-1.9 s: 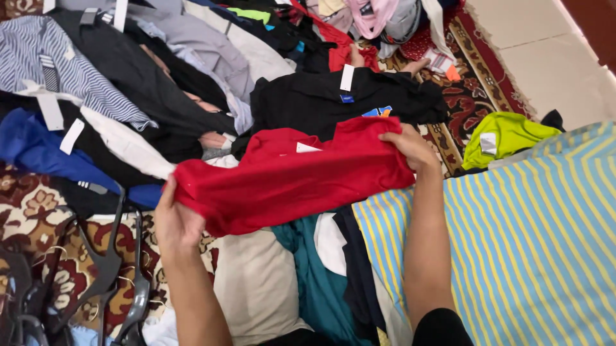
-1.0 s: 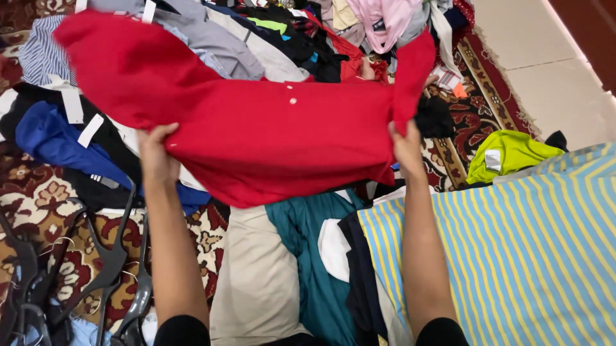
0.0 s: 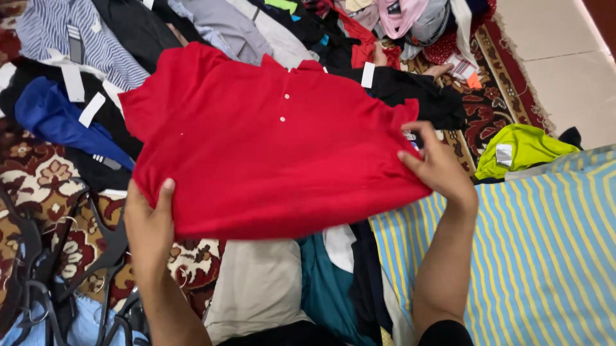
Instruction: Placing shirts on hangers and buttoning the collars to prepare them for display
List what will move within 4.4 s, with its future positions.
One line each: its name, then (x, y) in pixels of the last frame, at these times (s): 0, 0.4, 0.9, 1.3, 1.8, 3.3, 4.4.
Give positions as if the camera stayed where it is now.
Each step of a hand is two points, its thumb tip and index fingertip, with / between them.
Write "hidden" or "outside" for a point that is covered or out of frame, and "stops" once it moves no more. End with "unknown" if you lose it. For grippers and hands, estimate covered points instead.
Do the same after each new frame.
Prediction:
red polo shirt: (284, 154) (282, 176) (299, 203) (299, 200) (298, 200) stops
left hand: (174, 174)/(154, 162) (170, 239)/(179, 210) (263, 167)/(264, 157) (291, 142)/(288, 141) (286, 140)/(287, 139) (283, 167)/(280, 150) (290, 171)/(284, 171)
right hand: (403, 157)/(404, 127) (413, 202)/(405, 211) (324, 168)/(319, 144) (308, 171)/(304, 165) (294, 145)/(293, 140) (290, 167)/(290, 162) (296, 160)/(294, 164)

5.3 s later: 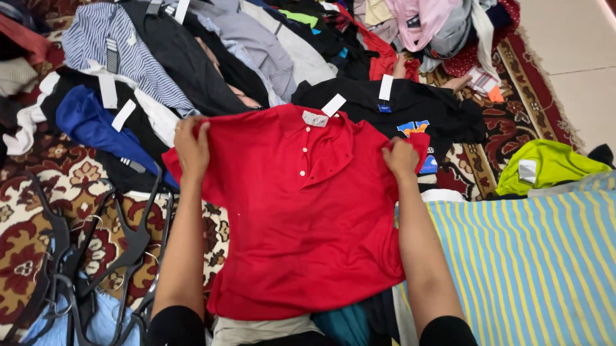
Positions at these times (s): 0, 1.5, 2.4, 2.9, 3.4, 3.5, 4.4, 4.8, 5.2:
red polo shirt: (300, 213) (302, 205) (302, 205) (302, 205) (302, 205) (302, 205) (311, 214) stops
black plastic hanger: (136, 242) (136, 242) (119, 228) (116, 212) (215, 175) (268, 171) (386, 128) (415, 126) (412, 123)
left hand: (207, 122)/(204, 119) (231, 210)/(210, 201) (133, 234)/(107, 235) (119, 212)/(121, 195) (230, 191)/(214, 182) (281, 188)/(267, 178) (320, 159)/(326, 157) (303, 124)/(302, 113) (262, 137)/(276, 133)
right hand: (383, 149)/(390, 143) (298, 188)/(290, 167) (293, 193)/(279, 182) (294, 192)/(280, 181) (291, 196)/(281, 179) (289, 202)/(283, 180) (397, 143)/(410, 133) (425, 138)/(438, 128) (421, 136)/(435, 125)

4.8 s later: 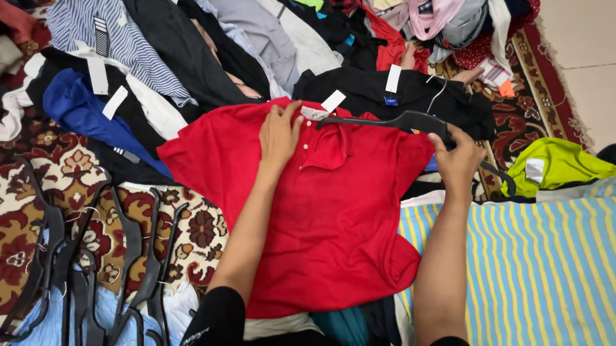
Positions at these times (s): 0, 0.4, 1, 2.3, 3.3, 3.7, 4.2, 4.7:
black plastic hanger: (419, 122) (416, 119) (377, 112) (369, 108) (294, 113) (265, 101) (262, 110) (290, 94)
left hand: (300, 117)/(299, 105) (257, 129)/(272, 125) (264, 135)/(262, 100) (256, 139)/(258, 98) (293, 128)/(281, 112) (261, 114)/(249, 104) (253, 123)/(243, 105) (281, 99)/(270, 82)
right hand: (429, 135)/(443, 125) (425, 133)/(441, 122) (389, 127)/(404, 114) (381, 124)/(398, 108) (346, 137)/(351, 132) (343, 152)/(336, 142) (372, 142)/(369, 127) (328, 160)/(324, 134)

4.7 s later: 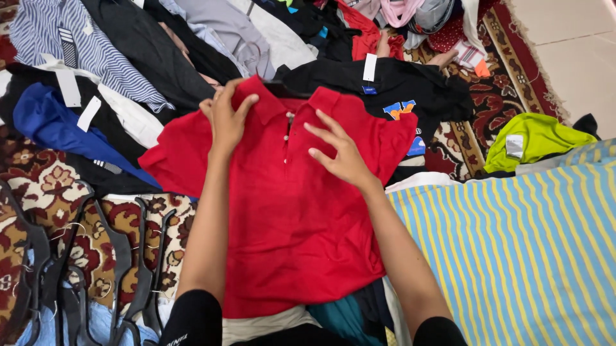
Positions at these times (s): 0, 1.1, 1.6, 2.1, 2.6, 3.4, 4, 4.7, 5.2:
left hand: (259, 95)/(247, 79) (283, 171)/(291, 163) (291, 162)/(286, 160) (286, 155)/(285, 157) (293, 156)/(287, 156) (287, 155)/(285, 155) (287, 155)/(281, 149) (283, 157)/(274, 157) (283, 155)/(272, 152)
right hand: (311, 152)/(305, 126) (293, 163)/(294, 160) (296, 158)/(296, 156) (296, 158)/(295, 155) (292, 160)/(293, 155) (291, 159)/(292, 156) (292, 158)/(292, 156) (289, 162)/(290, 157) (310, 160)/(306, 152)

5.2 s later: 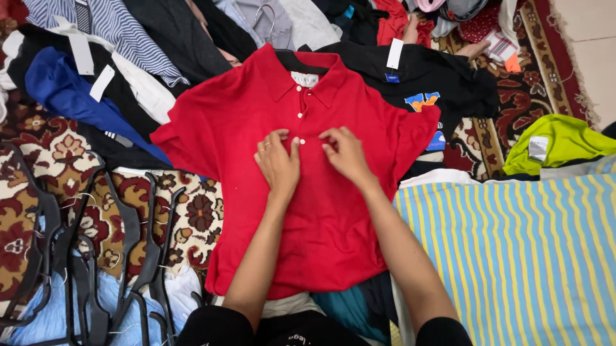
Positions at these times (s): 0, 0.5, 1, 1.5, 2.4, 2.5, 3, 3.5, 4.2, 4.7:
red polo shirt: (304, 183) (308, 183) (307, 183) (303, 194) (318, 205) stops
left hand: (297, 139)/(287, 136) (229, 167)/(212, 176) (225, 157)/(215, 163) (189, 189)/(197, 174) (308, 157)/(308, 153) (306, 151)/(305, 143) (302, 137)/(303, 131) (310, 142)/(307, 132) (313, 137)/(307, 125) (311, 161)/(307, 156)
right hand: (324, 147)/(321, 138) (392, 153)/(407, 172) (391, 140)/(398, 143) (408, 155)/(432, 132) (314, 171)/(323, 161) (315, 171)/(323, 157) (317, 165)/(312, 152) (317, 160)/(316, 158) (316, 174)/(323, 160) (327, 157)/(325, 155)

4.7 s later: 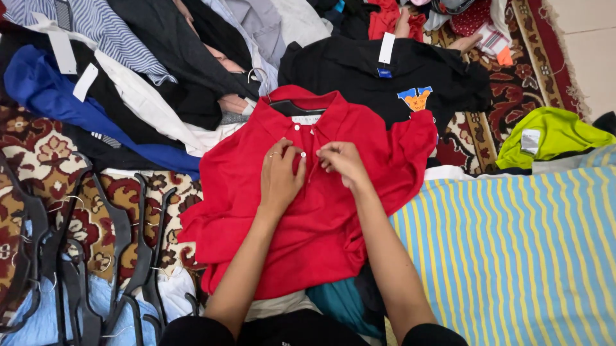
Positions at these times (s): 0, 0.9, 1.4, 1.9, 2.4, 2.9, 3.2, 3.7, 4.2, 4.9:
red polo shirt: (310, 200) (308, 199) (307, 201) (307, 201) (305, 201) (307, 200) (304, 198) (303, 204) (303, 211) (304, 194)
black plastic hanger: (286, 107) (286, 107) (286, 107) (286, 107) (286, 107) (286, 107) (283, 109) (303, 126) (324, 122) (273, 85)
left hand: (303, 158)/(299, 153) (299, 155)/(301, 148) (300, 157)/(300, 151) (297, 156)/(293, 160) (296, 156)/(291, 162) (283, 145)/(285, 137) (262, 122)/(253, 120) (276, 138)/(266, 130) (271, 145)/(249, 128) (234, 119)/(216, 110)
right hand: (319, 154)/(318, 152) (308, 159)/(308, 151) (302, 162)/(306, 155) (305, 159)/(306, 154) (304, 157)/(305, 155) (314, 153)/(311, 157) (321, 141)/(321, 146) (319, 138)/(324, 119) (347, 127)/(354, 127) (407, 145)/(422, 134)

